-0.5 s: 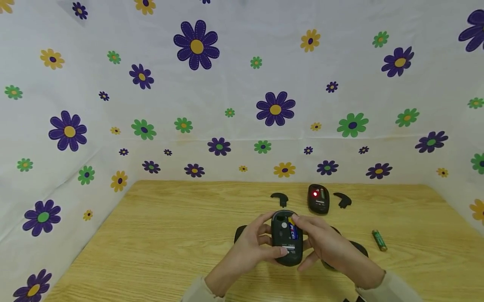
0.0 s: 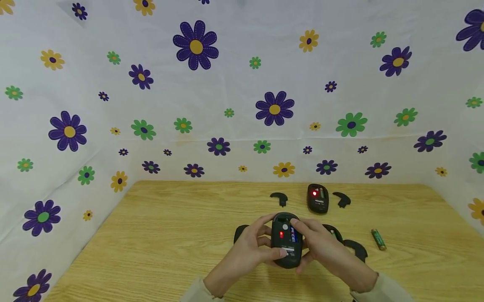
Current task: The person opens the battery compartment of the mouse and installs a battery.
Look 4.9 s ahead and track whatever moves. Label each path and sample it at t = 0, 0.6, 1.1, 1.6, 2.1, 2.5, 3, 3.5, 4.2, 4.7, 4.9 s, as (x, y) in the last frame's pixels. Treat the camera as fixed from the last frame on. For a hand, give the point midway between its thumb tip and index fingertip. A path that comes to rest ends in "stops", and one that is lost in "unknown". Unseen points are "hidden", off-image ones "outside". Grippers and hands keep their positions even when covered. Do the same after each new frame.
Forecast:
black wireless mouse with blue battery: (287, 240) (275, 223) (267, 211) (262, 201) (257, 194) (254, 194) (251, 197) stops
blue and yellow battery: (293, 232) (282, 213) (273, 204) (267, 195) (261, 189) (258, 189) (256, 192) stops
left hand: (283, 229) (270, 215) (259, 208) (253, 200) (250, 194) (247, 194) (245, 197) (244, 198) (239, 202) (239, 214) (239, 220)
right hand: (283, 221) (276, 211) (274, 203) (271, 196) (267, 193) (263, 194) (260, 197) (259, 197) (266, 201) (265, 215) (264, 221)

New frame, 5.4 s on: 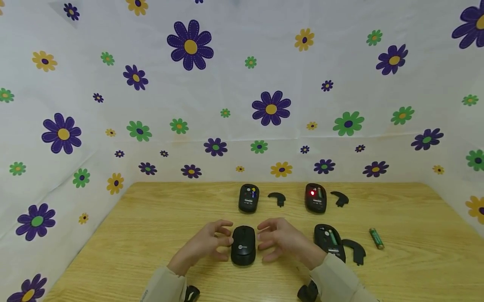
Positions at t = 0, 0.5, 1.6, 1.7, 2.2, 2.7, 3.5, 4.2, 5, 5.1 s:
black wireless mouse with white logo: (243, 246) (243, 245) (257, 236) (260, 236) (271, 238) (280, 240) stops
left hand: (235, 230) (237, 232) (250, 226) (252, 226) (262, 227) (270, 227) (273, 229) (274, 237) (276, 230) (276, 229)
right hand: (257, 230) (253, 235) (265, 227) (268, 226) (279, 228) (289, 229) (290, 228) (289, 232) (288, 230) (288, 227)

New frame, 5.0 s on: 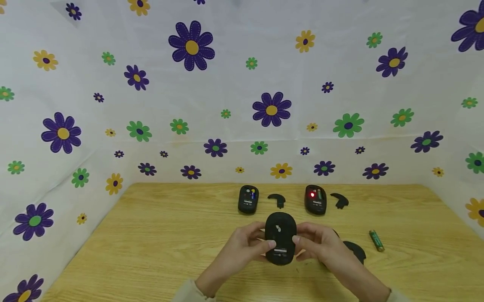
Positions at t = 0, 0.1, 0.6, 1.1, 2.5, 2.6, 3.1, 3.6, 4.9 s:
black wireless mouse with white logo: (281, 238) (280, 241) (284, 247) (284, 248) (275, 245) (275, 244) (262, 241) (259, 238) (263, 241)
black T-shaped battery cover: (286, 222) (286, 224) (290, 229) (290, 230) (292, 213) (291, 212) (292, 221) (291, 237) (294, 241)
left hand: (276, 231) (276, 230) (280, 235) (280, 236) (273, 232) (272, 231) (259, 229) (255, 226) (259, 229)
right hand: (288, 231) (288, 229) (284, 227) (284, 228) (294, 207) (294, 206) (294, 215) (288, 229) (335, 209)

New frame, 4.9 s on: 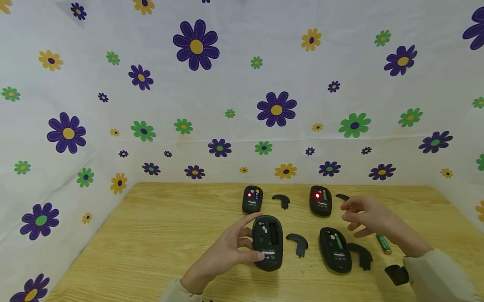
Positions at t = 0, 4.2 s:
green AA battery: (383, 243) (375, 227)
right hand: (341, 211) (370, 218)

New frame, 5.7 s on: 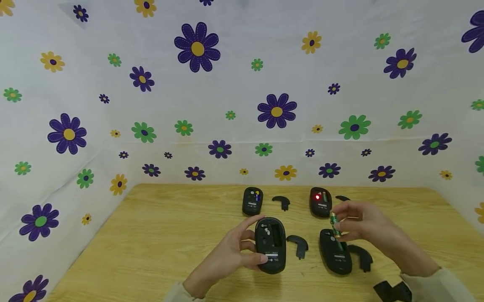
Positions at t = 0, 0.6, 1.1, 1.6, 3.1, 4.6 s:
green AA battery: (335, 225) (320, 225) (310, 224) (291, 223) (276, 233) (278, 235)
right hand: (330, 217) (315, 217) (306, 214) (287, 214) (273, 221) (270, 222)

